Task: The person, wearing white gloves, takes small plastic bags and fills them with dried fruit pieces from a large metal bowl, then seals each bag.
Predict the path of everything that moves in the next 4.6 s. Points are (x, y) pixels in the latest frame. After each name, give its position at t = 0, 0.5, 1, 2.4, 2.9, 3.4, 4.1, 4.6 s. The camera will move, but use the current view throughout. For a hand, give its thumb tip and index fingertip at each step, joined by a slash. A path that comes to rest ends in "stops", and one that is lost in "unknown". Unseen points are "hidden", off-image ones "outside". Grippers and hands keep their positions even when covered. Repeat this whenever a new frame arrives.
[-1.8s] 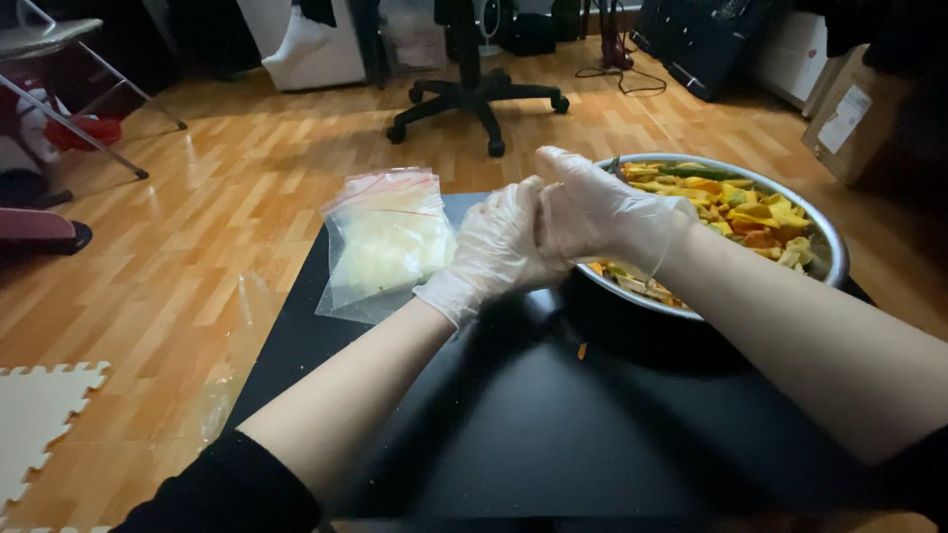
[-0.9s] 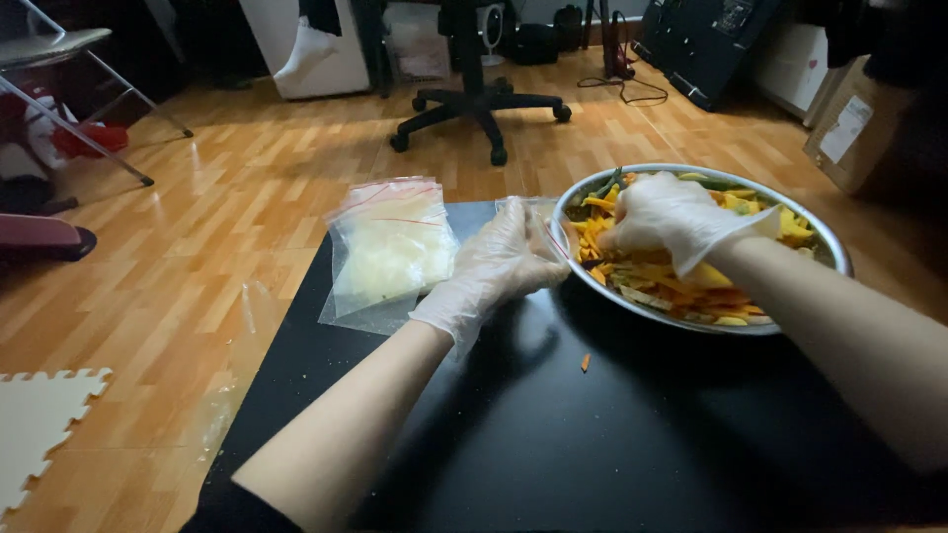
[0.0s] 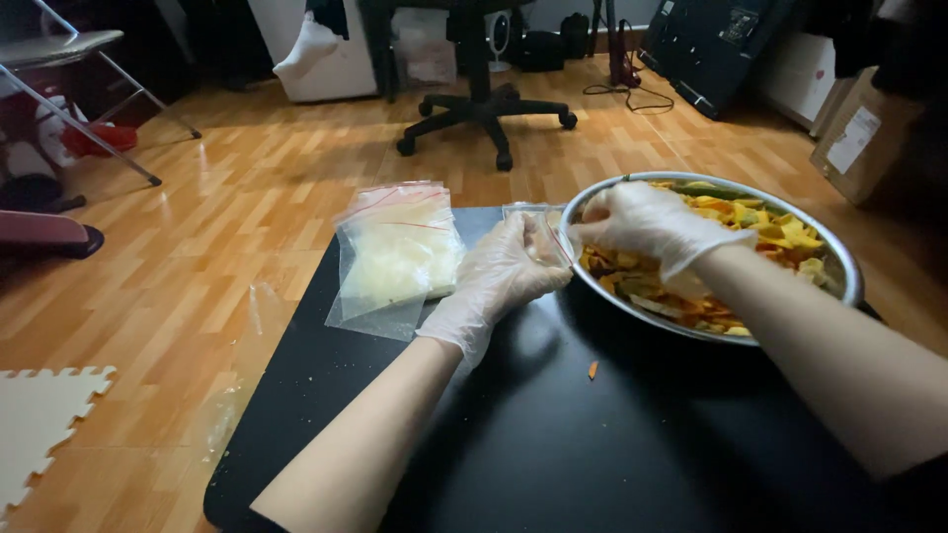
left hand: (573, 278)/(536, 239) (582, 275)/(549, 241) (584, 254)/(553, 233) (576, 230)/(524, 190) (548, 177)/(578, 196) (546, 164)/(555, 196) (596, 237)/(555, 201) (593, 257)/(552, 204)
right hand: (572, 229)/(576, 226) (601, 222)/(599, 211) (572, 198)/(578, 193) (569, 248)/(573, 238) (564, 228)/(552, 213) (600, 242)/(615, 232) (552, 179)/(561, 180) (575, 245)/(588, 237)

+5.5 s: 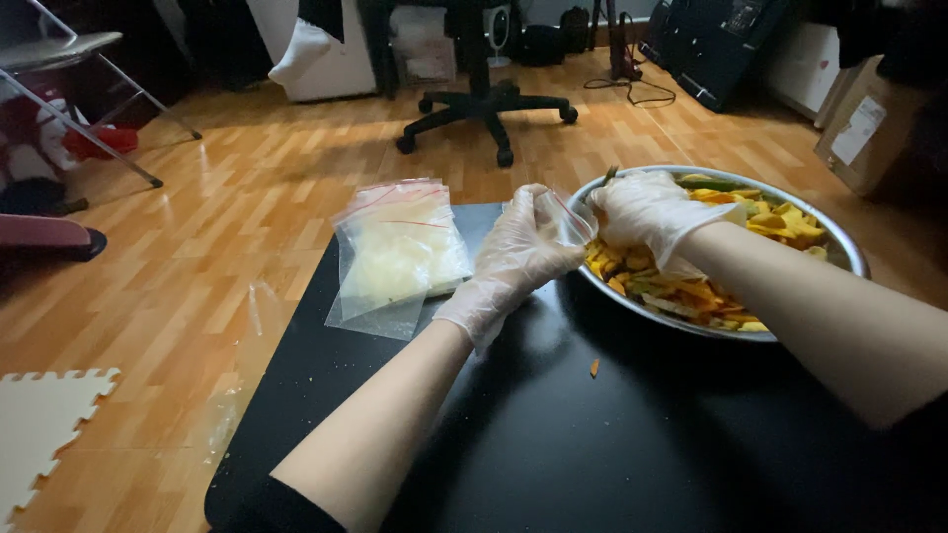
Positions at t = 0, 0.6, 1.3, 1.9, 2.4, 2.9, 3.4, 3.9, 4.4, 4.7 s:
yellow dried fruit strip: hidden hidden hidden hidden (621, 164) (588, 181) hidden hidden hidden hidden
left hand: (603, 224)/(554, 197) (576, 210)/(560, 201) (612, 253)/(566, 200) (602, 262)/(568, 202) (610, 238)/(571, 201) (608, 238)/(569, 185) (607, 228)/(568, 185) (605, 232)/(569, 186) (612, 238)/(574, 185) (615, 236)/(571, 190)
right hand: (590, 225)/(599, 219) (603, 183)/(609, 183) (593, 238)/(595, 225) (587, 231)/(587, 220) (626, 183)/(611, 168) (598, 174)/(596, 173) (643, 235)/(628, 221) (583, 245)/(585, 223) (585, 160)/(591, 170) (576, 217)/(591, 207)

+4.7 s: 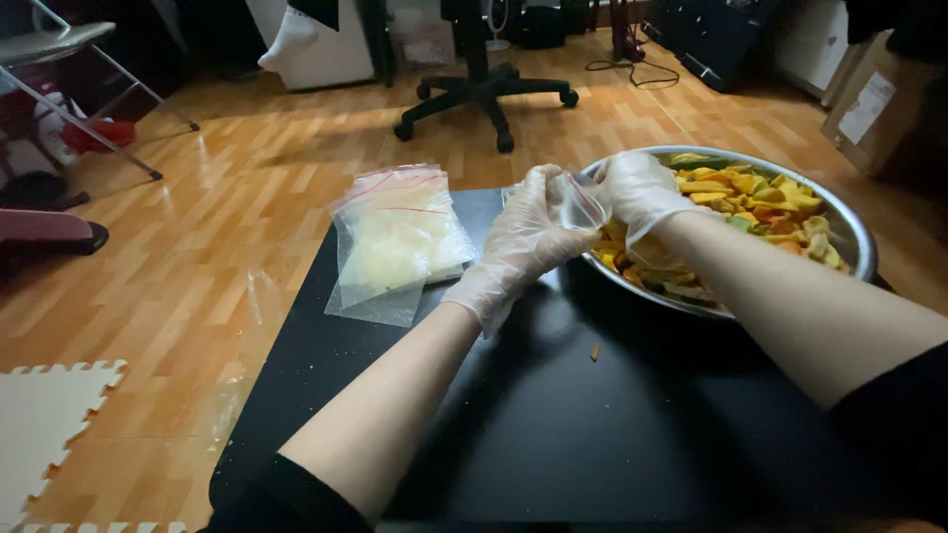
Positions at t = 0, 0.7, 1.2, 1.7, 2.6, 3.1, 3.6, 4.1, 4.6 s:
yellow and orange dried fruit slices: hidden hidden hidden hidden hidden hidden (601, 157) (583, 186) (587, 174)
left hand: (609, 220)/(564, 174) (604, 202)/(570, 177) (603, 211)/(562, 167) (602, 225)/(559, 163) (611, 224)/(571, 166) (611, 225)/(567, 166) (601, 227)/(564, 167) (599, 214)/(564, 163) (601, 208)/(558, 155)
right hand: (570, 202)/(586, 192) (595, 146)/(608, 148) (597, 197)/(610, 186) (606, 139)/(603, 145) (573, 188)/(588, 174) (587, 228)/(593, 200) (591, 145)/(606, 152) (584, 165)/(599, 165) (595, 161)/(598, 159)

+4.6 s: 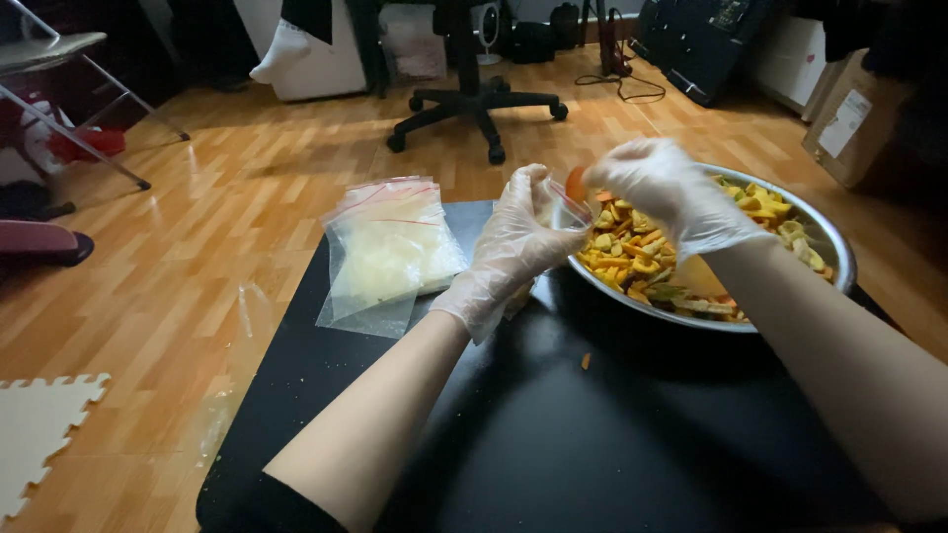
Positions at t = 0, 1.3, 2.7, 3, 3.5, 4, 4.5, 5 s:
small clear zip bag: (561, 213) (563, 221) (563, 226) (561, 229) (555, 227) (554, 223) (554, 227) (555, 231)
orange dried fruit stick: hidden hidden hidden hidden (598, 166) (563, 228) (561, 238) (560, 240)
left hand: (588, 221)/(546, 169) (592, 237)/(543, 172) (596, 245)/(553, 178) (594, 225)/(552, 184) (596, 257)/(544, 182) (592, 260)/(541, 181) (584, 260)/(536, 177) (583, 220)/(535, 193)
right hand: (582, 175)/(585, 173) (583, 170)/(592, 164) (574, 200)/(574, 198) (573, 196)/(596, 193) (579, 172)/(596, 168) (574, 189)/(574, 172) (637, 194)/(657, 187) (628, 220)/(652, 214)

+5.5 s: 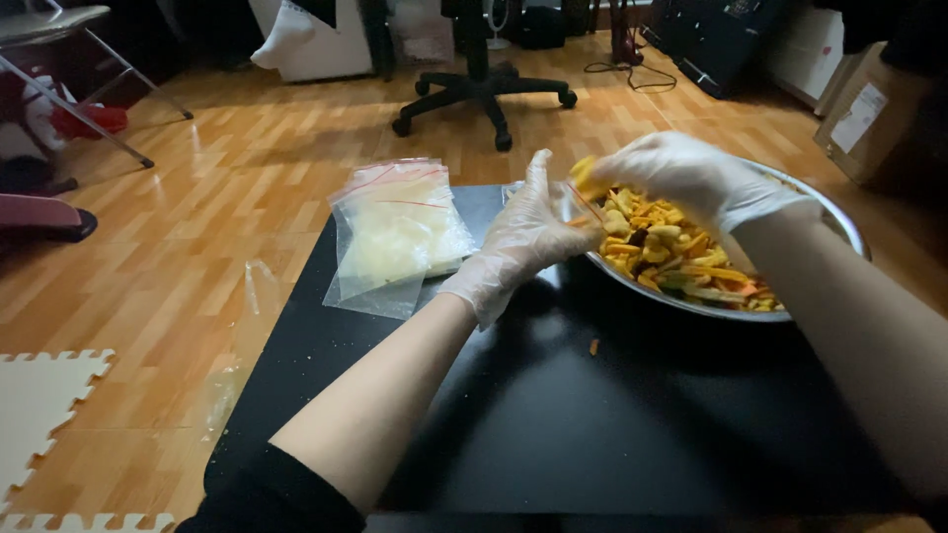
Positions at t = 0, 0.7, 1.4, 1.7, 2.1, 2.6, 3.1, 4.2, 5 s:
small clear zip bag: (572, 216) (508, 214) (526, 223) (530, 219) (528, 223) (536, 245) (538, 241) (542, 245) (542, 258)
left hand: (557, 138)/(577, 184) (532, 197)/(527, 183) (534, 206)/(535, 203) (545, 227)/(537, 200) (547, 257)/(531, 224) (518, 188)/(512, 189) (507, 182)/(502, 181) (519, 185)/(513, 182) (539, 196)/(535, 190)
right hand: (570, 178)/(585, 179) (557, 153)/(548, 147) (548, 182)/(559, 193) (545, 187)/(557, 188) (548, 192)/(561, 195) (553, 187)/(565, 194) (564, 181)/(570, 185) (572, 178)/(573, 180) (562, 191)/(568, 184)

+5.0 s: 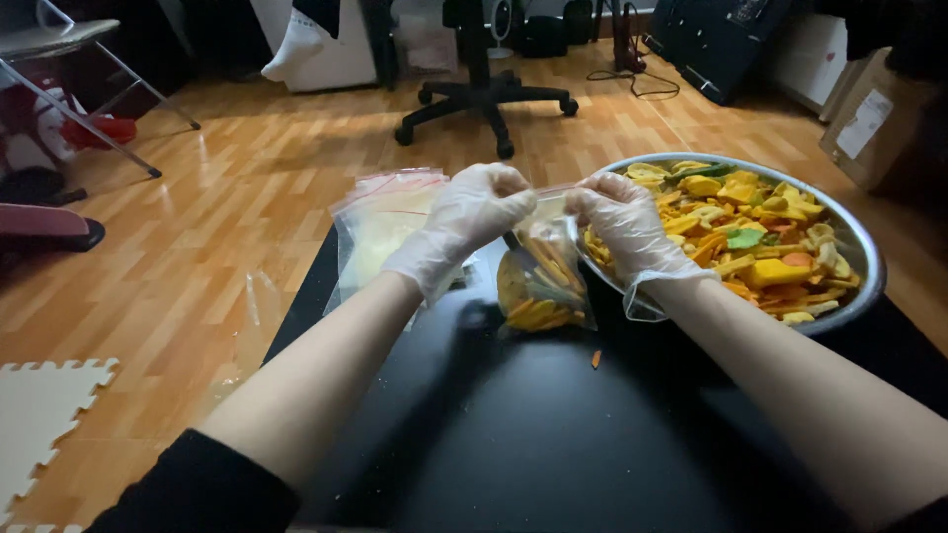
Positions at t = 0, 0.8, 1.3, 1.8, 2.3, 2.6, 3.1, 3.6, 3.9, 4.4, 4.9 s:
left hand: (540, 204)/(536, 197) (559, 207)/(557, 203) (557, 210)/(552, 206) (555, 208)/(554, 212) (550, 205)/(547, 211) (530, 198)/(531, 202) (509, 202)/(503, 210) (515, 191)/(513, 197) (525, 191)/(521, 197) (532, 190)/(531, 195) (540, 201)/(541, 203)

